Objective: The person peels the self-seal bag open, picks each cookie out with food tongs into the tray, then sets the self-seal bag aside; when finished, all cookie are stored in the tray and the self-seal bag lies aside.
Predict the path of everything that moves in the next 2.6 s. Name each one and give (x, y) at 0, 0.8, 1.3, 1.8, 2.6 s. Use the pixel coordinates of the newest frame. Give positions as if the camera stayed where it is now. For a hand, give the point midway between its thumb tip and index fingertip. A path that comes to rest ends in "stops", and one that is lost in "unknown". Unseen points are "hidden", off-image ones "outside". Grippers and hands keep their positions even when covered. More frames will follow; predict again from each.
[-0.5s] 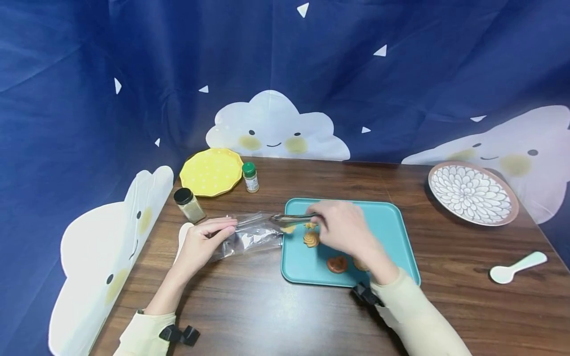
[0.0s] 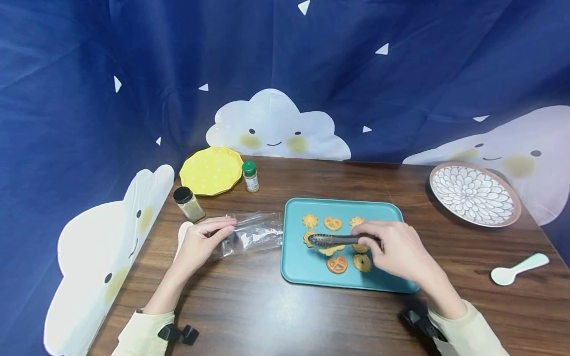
metal food tongs: (341, 240) (327, 252) (345, 235) (447, 222) (444, 248)
pale yellow ring cookie: (328, 250) (314, 263) stops
right hand: (361, 235) (346, 248) (365, 233) (466, 227) (454, 254)

